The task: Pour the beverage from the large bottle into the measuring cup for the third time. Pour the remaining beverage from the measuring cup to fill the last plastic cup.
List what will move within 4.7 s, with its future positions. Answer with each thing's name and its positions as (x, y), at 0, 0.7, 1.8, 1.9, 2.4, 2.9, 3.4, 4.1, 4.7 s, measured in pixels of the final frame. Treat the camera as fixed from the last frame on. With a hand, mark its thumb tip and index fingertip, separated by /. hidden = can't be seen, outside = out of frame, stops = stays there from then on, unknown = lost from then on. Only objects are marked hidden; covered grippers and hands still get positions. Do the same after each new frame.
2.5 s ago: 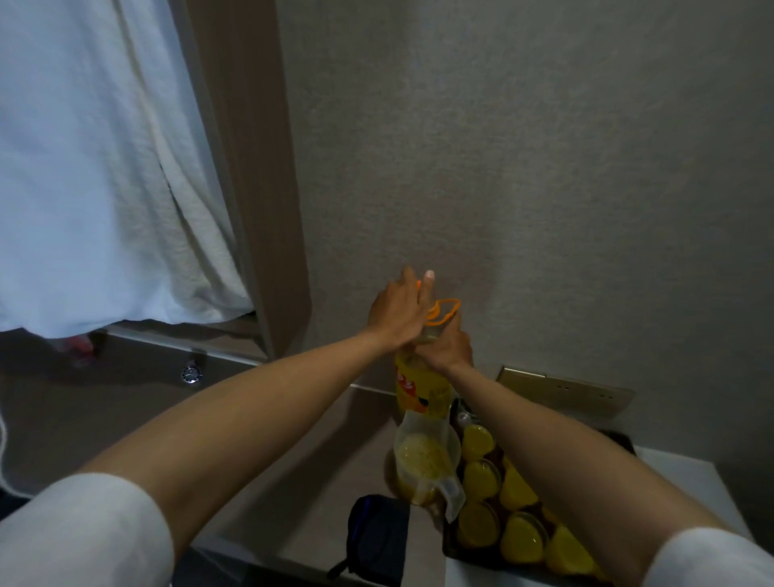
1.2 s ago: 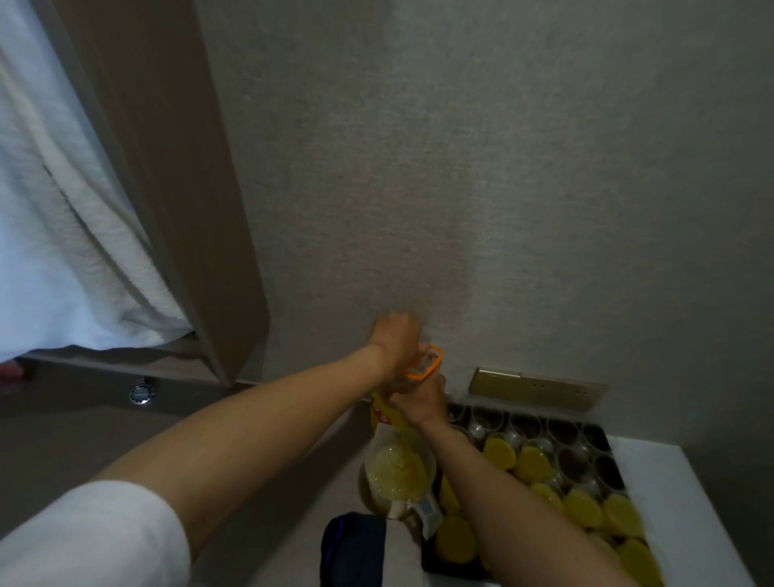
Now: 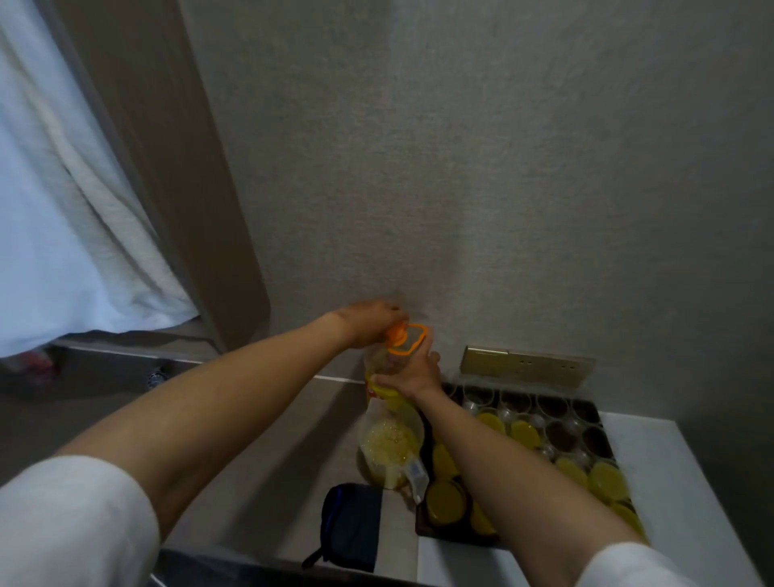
clear measuring jug: (392, 445) (392, 445) (390, 451) (389, 446) (388, 425) (441, 417) (532, 422) (604, 441) (669, 430)
left hand: (387, 332)/(400, 318) (384, 430)/(405, 404) (361, 466)/(409, 409) (362, 464)/(407, 403) (370, 444)/(412, 367) (441, 440)/(469, 352) (524, 447)/(577, 365) (603, 448)/(669, 381) (579, 415)/(603, 374)
right hand: (369, 381)/(431, 328) (369, 425)/(416, 379) (381, 472)/(421, 424) (379, 470)/(412, 432) (407, 439)/(416, 448) (495, 397)/(500, 433) (599, 424)/(585, 452) (690, 441)/(675, 473) (757, 447)/(749, 466)

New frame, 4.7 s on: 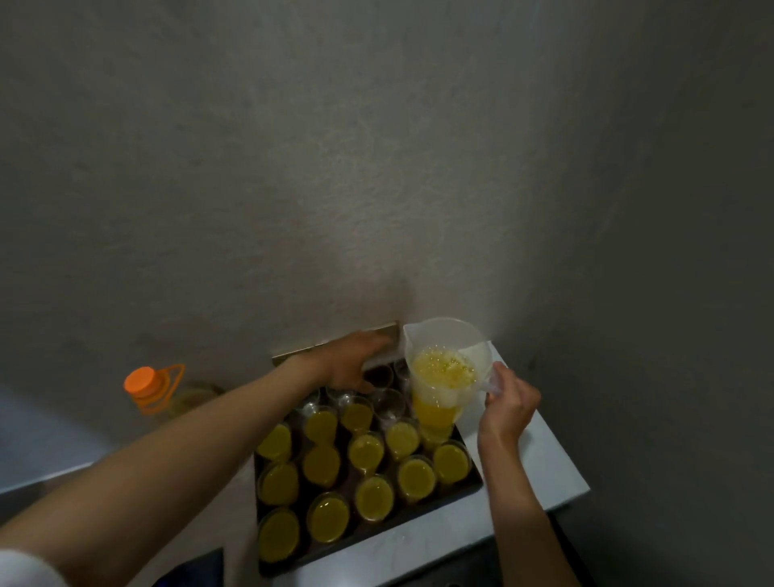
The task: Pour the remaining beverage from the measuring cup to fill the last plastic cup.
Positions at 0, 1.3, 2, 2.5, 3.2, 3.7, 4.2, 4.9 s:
clear measuring jug: (444, 372) (471, 361) (438, 356) (380, 357) (276, 394) (269, 412) (252, 430) (261, 422)
small clear plastic cup: (388, 407) (392, 398) (371, 369) (305, 353) (234, 397) (221, 402) (218, 405) (231, 408)
left hand: (374, 389)/(391, 337) (397, 417)/(390, 380) (383, 387)/(372, 355) (329, 361)/(302, 326) (264, 405)/(229, 368) (252, 407)/(216, 376) (249, 413)/(215, 381) (259, 419)/(229, 384)
right hand: (494, 366)/(488, 388) (516, 360)/(510, 382) (488, 341)/(485, 365) (437, 310)/(431, 332) (342, 305)/(352, 349) (316, 311)/(331, 355) (294, 324)/(316, 367) (304, 309)/(323, 352)

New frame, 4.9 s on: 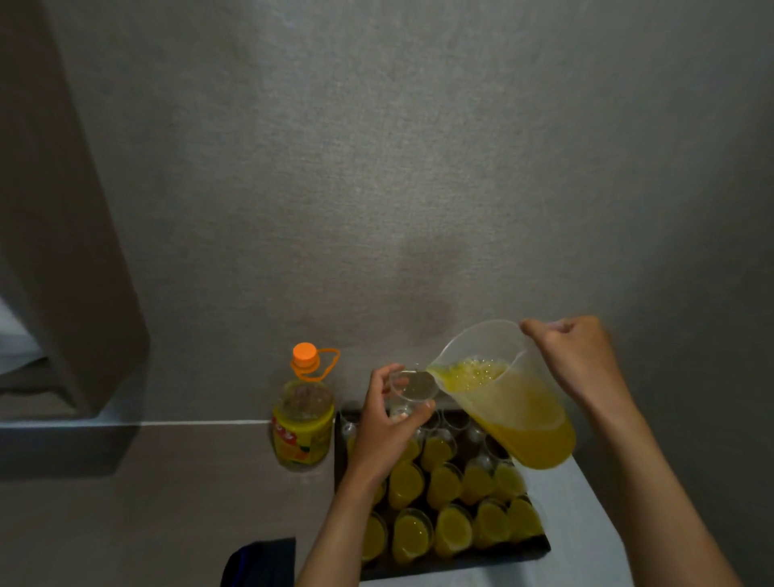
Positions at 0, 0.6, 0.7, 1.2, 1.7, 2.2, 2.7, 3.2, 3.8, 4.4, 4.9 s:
clear measuring jug: (507, 391) (503, 379) (502, 377) (498, 366) (490, 360) (487, 355) (484, 354) (486, 348) stops
small clear plastic cup: (410, 391) (409, 393) (408, 392) (398, 393) (393, 395) (386, 393) (383, 394) stops
left hand: (430, 406)/(407, 372) (428, 406)/(405, 374) (426, 404)/(402, 373) (418, 406)/(391, 374) (413, 408)/(387, 377) (407, 404)/(378, 374) (404, 402)/(375, 371) (404, 404)/(375, 374) stops
right hand: (524, 324)/(556, 354) (519, 310)/(554, 337) (518, 307)/(554, 334) (514, 295)/(548, 314) (504, 289)/(538, 306) (499, 284)/(529, 302) (496, 281)/(520, 300) (499, 275)/(521, 294) stops

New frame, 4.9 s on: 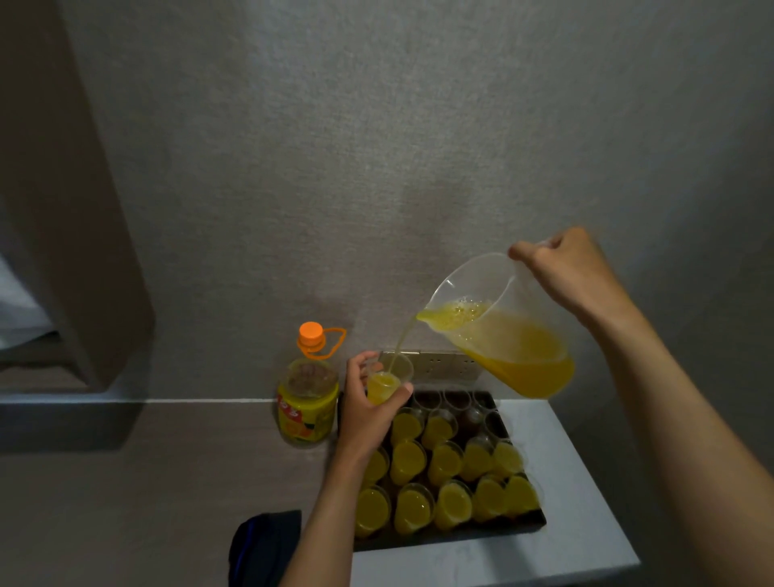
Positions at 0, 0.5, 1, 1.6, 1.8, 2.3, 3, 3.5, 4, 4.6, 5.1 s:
clear measuring jug: (499, 324) (501, 324) (499, 322) (499, 320) (499, 322) (505, 325) (501, 326) (496, 327) (492, 329) (489, 338) (480, 353)
right hand: (511, 248)/(533, 267) (512, 247)/(537, 265) (511, 245)/(535, 263) (509, 244)/(531, 262) (509, 246)/(536, 264) (514, 246)/(543, 264) (511, 246)/(538, 265) (505, 247)/(530, 266) (499, 249)/(523, 269) (494, 261)/(519, 281) (495, 284)/(517, 304)

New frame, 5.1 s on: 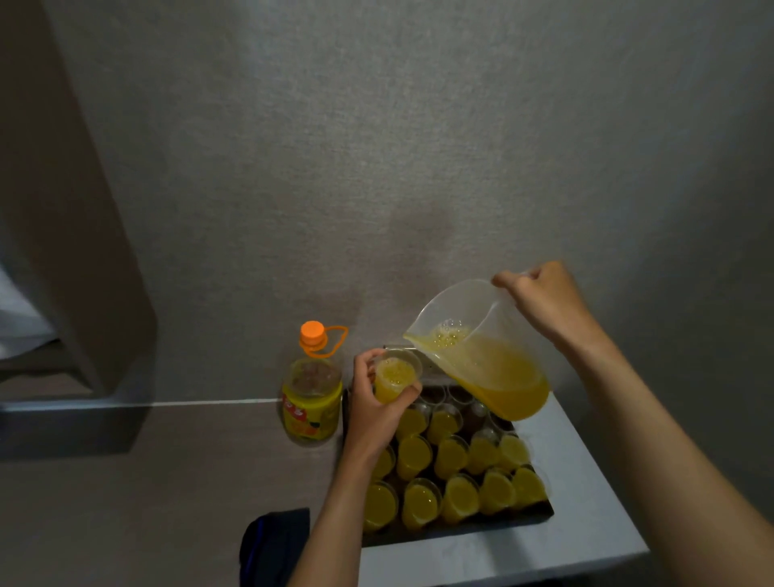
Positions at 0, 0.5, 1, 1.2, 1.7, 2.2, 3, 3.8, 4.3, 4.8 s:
clear measuring jug: (483, 347) (488, 349) (520, 352) (543, 353) (588, 358) (603, 363) (604, 368) (610, 373) (612, 385) (613, 388)
small clear plastic cup: (397, 375) (410, 367) (447, 361) (464, 363) (493, 378) (489, 399) (480, 415) hidden hidden hidden
left hand: (418, 387)/(389, 356) (430, 373)/(401, 345) (460, 368)/(442, 342) (475, 377)/(460, 347) (498, 398)/(487, 368) (490, 416)/(488, 387) (483, 427)/(485, 403) (497, 424)/(512, 399) (497, 430)/(518, 407) (506, 428)/(514, 400)
right hand: (495, 277)/(518, 297) (532, 297)/(535, 328) (574, 329)/(566, 355) (594, 334)/(591, 362) (640, 348)/(643, 377) (650, 356)/(649, 383) (652, 366)/(641, 389) (658, 372)/(646, 397) (660, 386)/(645, 411) (660, 387)/(647, 416)

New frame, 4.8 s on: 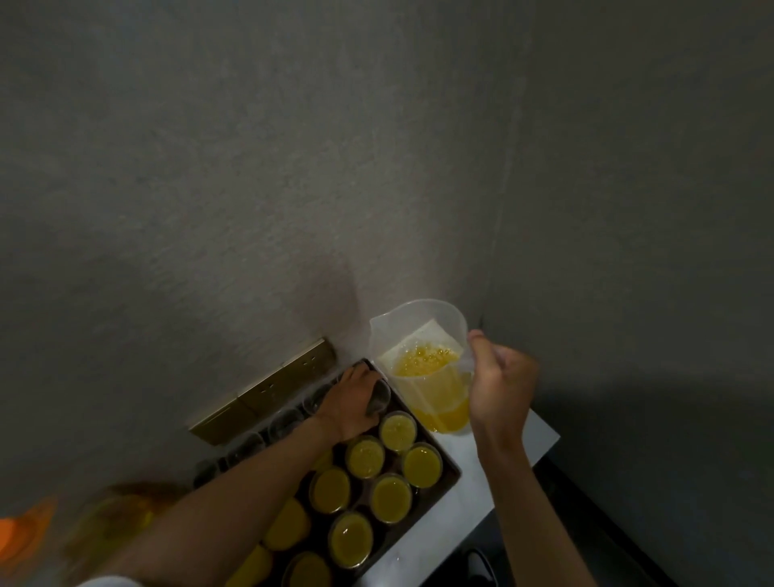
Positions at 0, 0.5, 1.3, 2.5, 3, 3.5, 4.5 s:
clear measuring jug: (424, 363) (410, 371) (256, 436) (56, 526) (34, 525) (39, 527) (2, 542)
small clear plastic cup: (376, 397) (354, 390) (190, 457) (69, 544) (73, 540) (81, 550) (96, 551)
left hand: (379, 416)/(379, 375) (365, 396)/(352, 360) (200, 471)/(150, 448) (62, 566)/outside (64, 559)/outside (80, 571)/(3, 559) (101, 575)/(36, 562)
right hand: (473, 332)/(469, 381) (457, 333)/(460, 385) (292, 350)/(306, 401) (2, 401)/(30, 454) outside outside outside

